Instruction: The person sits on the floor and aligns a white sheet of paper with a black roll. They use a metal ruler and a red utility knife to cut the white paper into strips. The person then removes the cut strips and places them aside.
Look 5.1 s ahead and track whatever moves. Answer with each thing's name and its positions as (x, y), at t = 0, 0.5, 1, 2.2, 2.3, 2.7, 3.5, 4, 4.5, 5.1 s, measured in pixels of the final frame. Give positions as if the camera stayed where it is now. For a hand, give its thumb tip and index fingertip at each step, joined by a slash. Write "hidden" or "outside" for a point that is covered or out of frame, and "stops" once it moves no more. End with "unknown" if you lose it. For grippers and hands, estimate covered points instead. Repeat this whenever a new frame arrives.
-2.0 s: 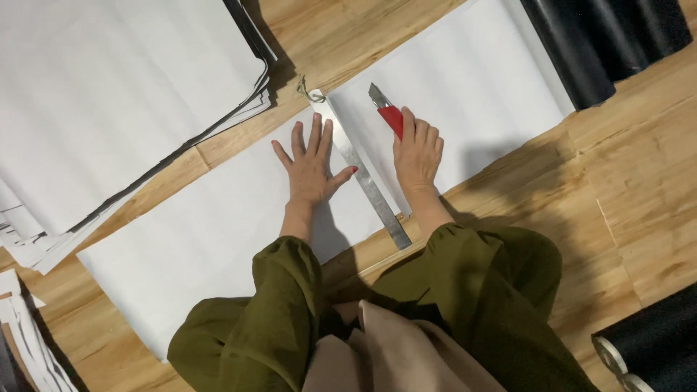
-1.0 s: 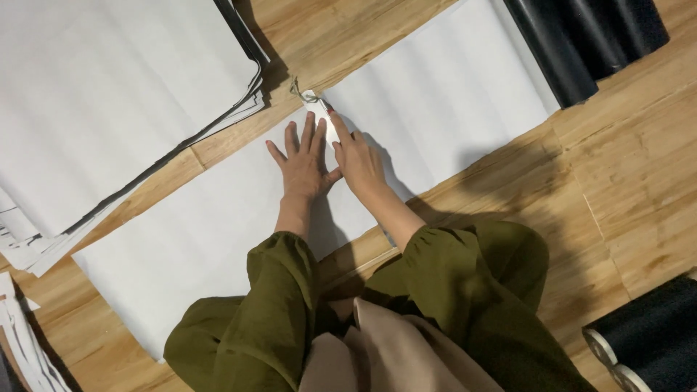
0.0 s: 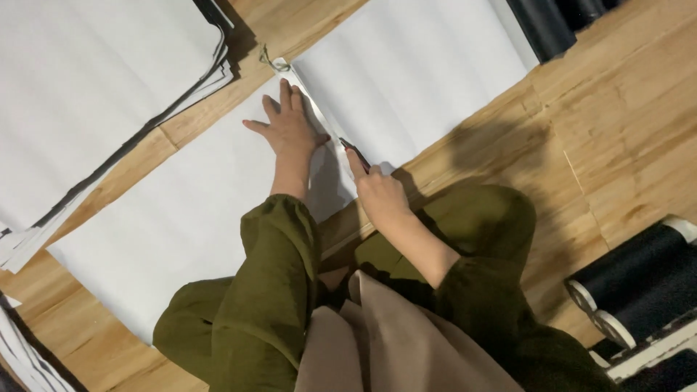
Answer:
red utility knife: (360, 159) (396, 210) (313, 92) (385, 187) (384, 185) (377, 95) (391, 104) stops
left hand: (327, 143)/(295, 89) (332, 140)/(295, 86) (317, 144)/(291, 89) (328, 140)/(293, 88) (327, 141)/(292, 89) (325, 140)/(292, 87) (311, 124)/(276, 75) (23, 122)/outside (219, 192)/(193, 149) (261, 197)/(241, 168)
right hand: (364, 184)/(353, 153) (406, 236)/(391, 204) (323, 125)/(315, 96) (393, 215)/(381, 187) (391, 210)/(380, 183) (378, 122)/(380, 87) (345, 121)/(329, 74) outside (381, 118)/(357, 74) (372, 143)/(366, 111)

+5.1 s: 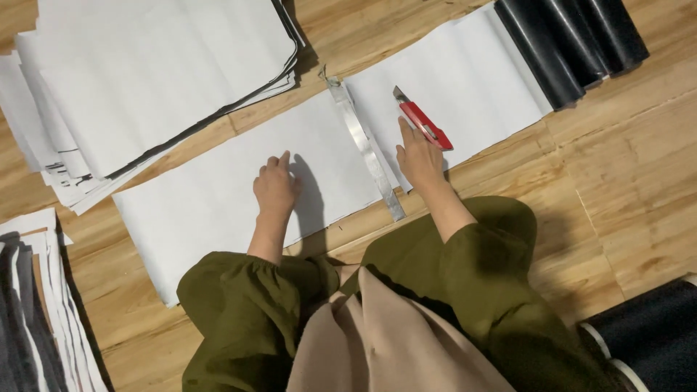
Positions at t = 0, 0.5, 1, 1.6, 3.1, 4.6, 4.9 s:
red utility knife: (423, 121) (423, 121) (423, 121) (423, 121) hidden (412, 109) (448, 107)
left hand: (297, 182)/(286, 154) (206, 80)/(222, 4) (20, 158)/outside (348, 246)/(368, 208) (250, 86)/outside (295, 146)/(276, 113) (294, 145)/(275, 113)
right hand: (400, 149)/(399, 120) (294, 42)/outside unknown

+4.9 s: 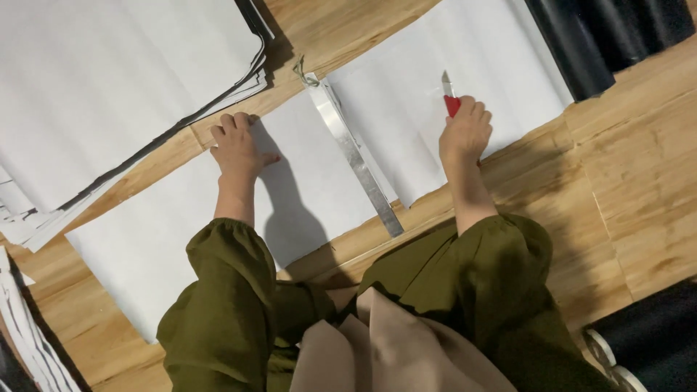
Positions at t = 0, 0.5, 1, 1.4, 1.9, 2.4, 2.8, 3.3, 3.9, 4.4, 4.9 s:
red utility knife: (453, 107) (445, 131) stops
metal ruler: (355, 156) (355, 156) (345, 146) (335, 164) (329, 177) (330, 188) (322, 188) (306, 231) (347, 212) stops
white paper sheets with black backing: (223, 218) (223, 218) (224, 216) (223, 217) (221, 220) (226, 215) (222, 208) (246, 208) (399, 110) (563, 91) (152, 53)
left hand: (275, 161)/(249, 126) (275, 162)/(245, 124) (267, 162)/(244, 132) (218, 168)/(207, 144) (170, 299)/(119, 316) (167, 298)/(124, 322) (148, 302)/(125, 317) (131, 319)/(101, 322) (415, 170)/(458, 192) (446, 151)/(449, 150) (44, 143)/(48, 147)
right hand: (445, 117)/(460, 102) (373, 151)/(368, 125) (368, 183)/(375, 170) (360, 192)/(368, 174) (352, 203)/(363, 182) (364, 201)/(373, 174) (342, 209)/(357, 177) (394, 181)/(387, 175) (583, 127)/(579, 125) outside (402, 34)/(399, 14)

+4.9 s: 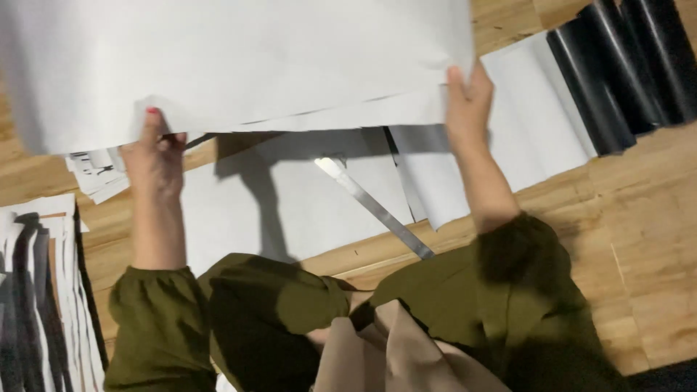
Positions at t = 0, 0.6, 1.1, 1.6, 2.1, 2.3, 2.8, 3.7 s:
metal ruler: (376, 208) (364, 198) (375, 217) (394, 175) (538, 133) (540, 139) (537, 144) (537, 144)
white paper sheets with black backing: (245, 60) (184, 80) stops
left hand: (160, 108)/(159, 112) (176, 241)/(140, 262) (186, 259)/(166, 263) (184, 267)/(163, 272) (225, 210)/(188, 202) (342, 182)/(330, 150) (379, 173)/(376, 124) (369, 176)/(345, 133)
right hand: (457, 71)/(457, 55) (362, 202)/(380, 183) (380, 223)/(385, 212) (400, 191)/(404, 184) (535, 151)/(545, 141) (530, 155)/(550, 142) (400, 163)/(413, 141) (431, 156)/(442, 143)

